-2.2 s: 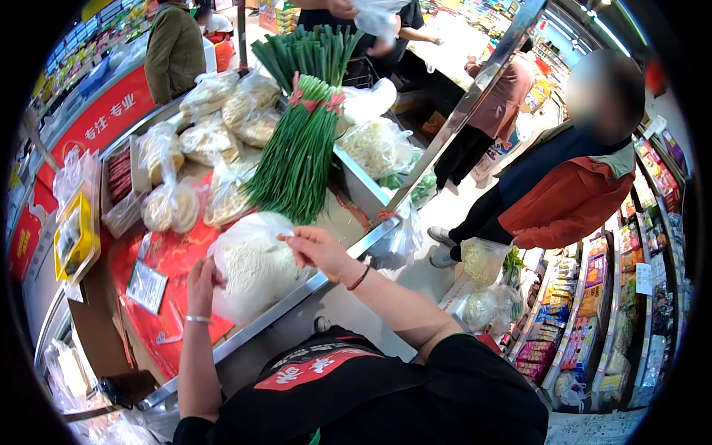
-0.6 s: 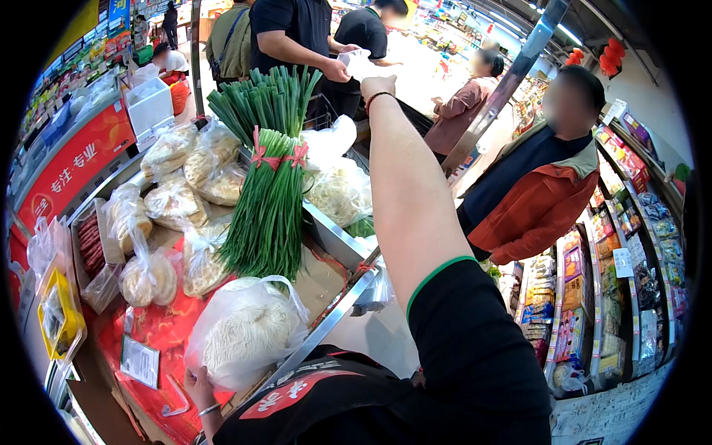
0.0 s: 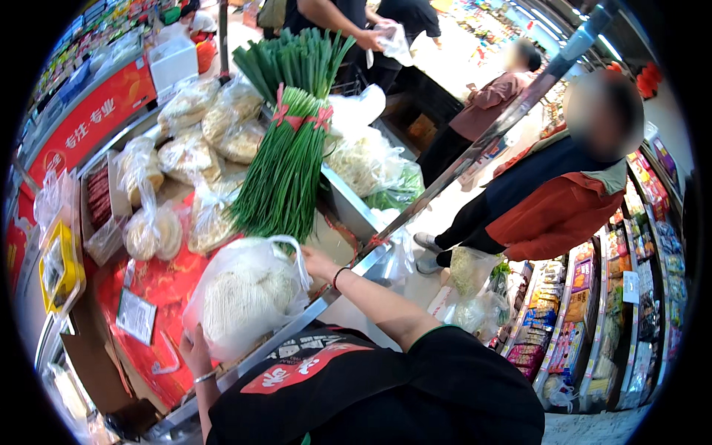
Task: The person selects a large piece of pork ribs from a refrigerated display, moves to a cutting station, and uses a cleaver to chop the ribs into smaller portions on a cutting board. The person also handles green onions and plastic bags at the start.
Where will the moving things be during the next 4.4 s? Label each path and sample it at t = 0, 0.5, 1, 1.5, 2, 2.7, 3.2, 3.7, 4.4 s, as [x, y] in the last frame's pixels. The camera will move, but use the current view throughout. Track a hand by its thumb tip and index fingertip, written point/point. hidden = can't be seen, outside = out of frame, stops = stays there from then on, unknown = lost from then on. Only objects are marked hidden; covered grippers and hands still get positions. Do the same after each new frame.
bag of white noodles: [247, 298] [244, 308] [233, 302] [181, 358] [174, 358] [171, 365] stops
chive bundle with red tie: [265, 161] [265, 161] [265, 161] [265, 161] [265, 161] [265, 161] [259, 161] [238, 154] [253, 229]
chive bundle with red tie: [298, 172] [298, 172] [298, 172] [298, 172] [298, 172] [298, 172] [289, 174] [273, 159] [283, 252]
left hand: [195, 325]/[198, 336] [201, 335]/[212, 348] [149, 336]/[161, 343] [125, 388]/[123, 381] [216, 396]/[226, 394] [272, 274]/[272, 281] [275, 147]/[255, 134] [249, 153]/[237, 144] [257, 236]/[244, 217]
right hand: [290, 258]/[293, 251] [272, 285]/[266, 275] [267, 288]/[260, 282] [216, 353]/[222, 352] [220, 363]/[214, 360] [322, 216]/[323, 222] [293, 142]/[308, 140] [274, 154]/[283, 147] [408, 237]/[398, 247]

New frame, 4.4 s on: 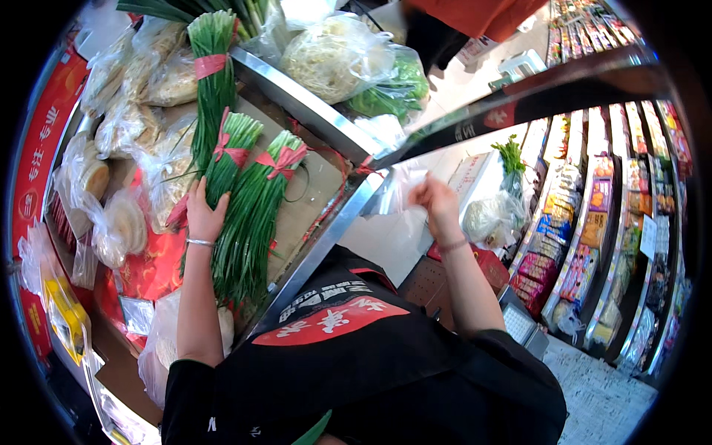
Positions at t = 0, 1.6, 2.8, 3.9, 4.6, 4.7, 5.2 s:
chive bundle with red tie: [219, 184] [212, 207] stops
clear plastic bag: hidden [310, 2] [356, 264] [192, 327] [212, 312] [195, 333] [198, 366]
left hand: [223, 196]/[202, 177] [282, 277]/[283, 282] [347, 303]/[348, 288] [217, 363]/[199, 342] [170, 350]/[164, 348] [148, 377]/[146, 374] [157, 378]/[144, 370]
right hand: [430, 177]/[415, 191] [309, 12]/[322, 15] [332, 312]/[339, 302] [221, 326]/[237, 322] [243, 249]/[248, 252] [250, 236]/[268, 243] [224, 280]/[221, 276]

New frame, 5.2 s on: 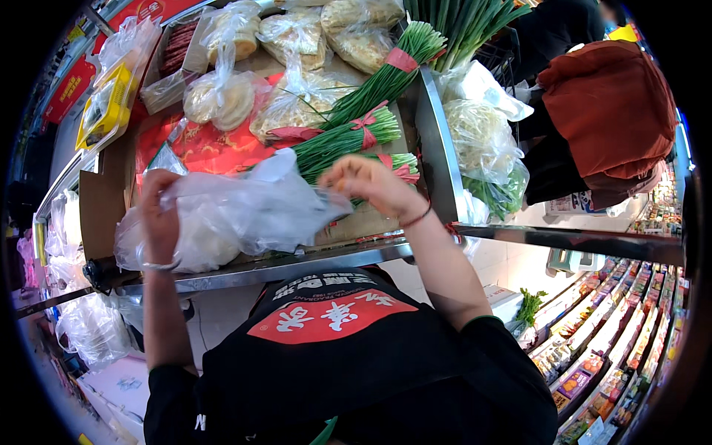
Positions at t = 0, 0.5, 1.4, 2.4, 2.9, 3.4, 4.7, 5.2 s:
chive bundle with red tie: [334, 145] [318, 139] [199, 43] [168, 223] [234, 174] [208, 160] [238, 158] hidden
chive bundle with red tie: [354, 191] [354, 191] [354, 191] [309, 233] [318, 203] [343, 188] [224, 121] [233, 135]
clear plastic bag: [256, 209] [174, 194] [145, 227] [160, 209] [213, 152] [187, 141] [208, 144] [204, 132]
left hand: [173, 194]/[174, 175] [101, 147]/[114, 158] [99, 93]/[104, 83] [74, 160]/[87, 128] [105, 132]/[124, 101] [89, 122]/[108, 98] [113, 140]/[131, 107] [81, 155]/[92, 117]
right hand: [339, 178]/[335, 176] [356, 145]/[352, 120] [180, 185]/[177, 157] [377, 226]/[358, 171] [384, 193]/[370, 152] [429, 246]/[433, 204] [296, 126]/[285, 92] [281, 118]/[292, 108]

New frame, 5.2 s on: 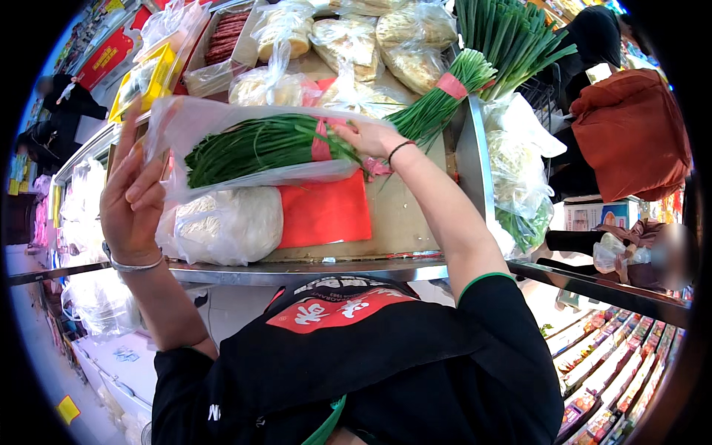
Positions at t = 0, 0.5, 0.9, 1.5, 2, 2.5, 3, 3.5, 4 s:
chive bundle with red tie: [284, 145] [316, 156] [310, 141] [251, 171] [166, 240] [257, 153] [312, 114] [288, 112] hidden
chive bundle with red band: [437, 105] [440, 105] [429, 103] outside [198, 148] [259, 164] [288, 155] [274, 159] [239, 181]
clear plastic bag: [267, 145] [309, 151] [298, 139] [270, 160] [213, 201] [254, 154] [277, 143] [267, 143] [234, 176]
loose chive stalks: hidden hidden hidden [407, 131] [407, 131] [407, 131] [425, 114] [415, 67] [256, 159]
left hand: [130, 149]/[141, 109] [176, 187]/[170, 158] [150, 144]/[169, 137] [149, 147]/[172, 124] [113, 159]/[136, 131] [120, 147]/[141, 118] [141, 133]/[155, 115] [144, 134]/[166, 106] [128, 168]/[158, 126]
right hand: [333, 135]/[341, 124] [476, 85]/[475, 84] [434, 81]/[427, 66] [516, 7]/outside [245, 172]/[243, 151] [269, 191]/[269, 183] [423, 110]/[431, 116] [450, 60]/[447, 37] [229, 187]/[226, 145]

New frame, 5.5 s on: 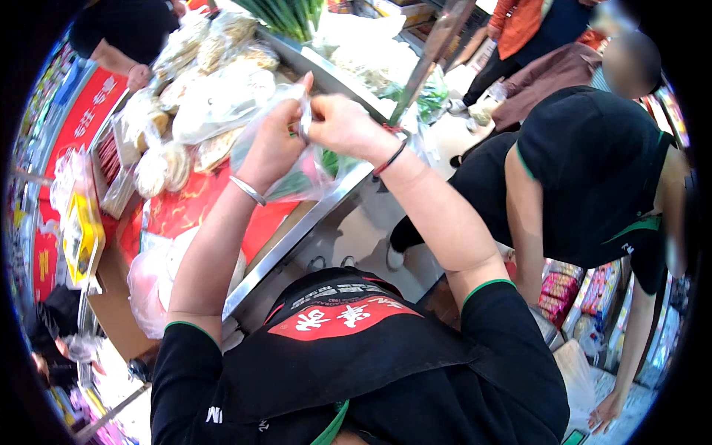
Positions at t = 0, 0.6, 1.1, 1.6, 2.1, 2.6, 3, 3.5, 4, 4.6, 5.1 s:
chive bundle with red band: [311, 172] [305, 160] [280, 155] [288, 163] [288, 163] [288, 163] hidden hidden hidden hidden hidden
clear plastic bag: [291, 150] [306, 145] [289, 145] [290, 146] [288, 158] [288, 158] [288, 158] [288, 158] hidden hidden hidden
left hand: [306, 134]/[313, 109] [255, 122]/[261, 125] [305, 142]/[300, 145] [212, 118]/[201, 107] [241, 302]/[237, 288] [222, 391]/[214, 384] [227, 439]/[221, 435] outside outside outside outside
right hand: [299, 127]/[302, 123] [369, 114]/[366, 120] [333, 135]/[333, 138] [289, 171]/[284, 146] [213, 123]/[205, 97] [302, 188]/[299, 162] [151, 367]/[134, 343] [210, 401]/[215, 385] [202, 370]/[201, 375] [195, 384]/[196, 382] [176, 428]/[179, 422]

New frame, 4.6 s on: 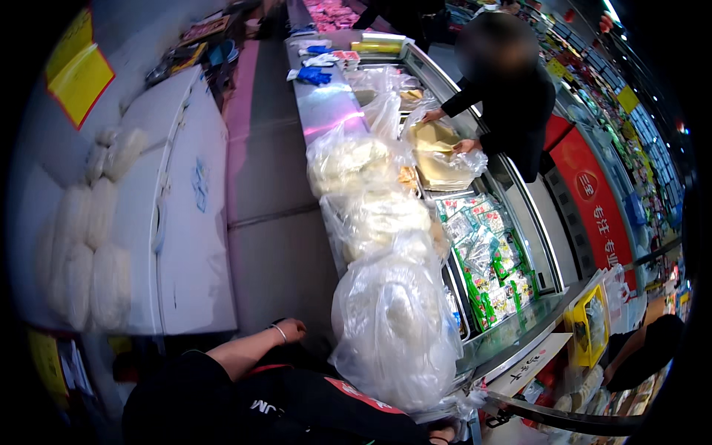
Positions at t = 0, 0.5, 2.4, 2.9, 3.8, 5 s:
left hand: [303, 333]/[304, 330] [284, 206]/[288, 206] outside outside outside outside/[316, 0]
right hand: [455, 411]/[451, 403] [472, 415]/[469, 416] [273, 20]/[274, 20] [287, 11]/[288, 14] [302, 14]/[301, 17] [308, 17]/[310, 17]

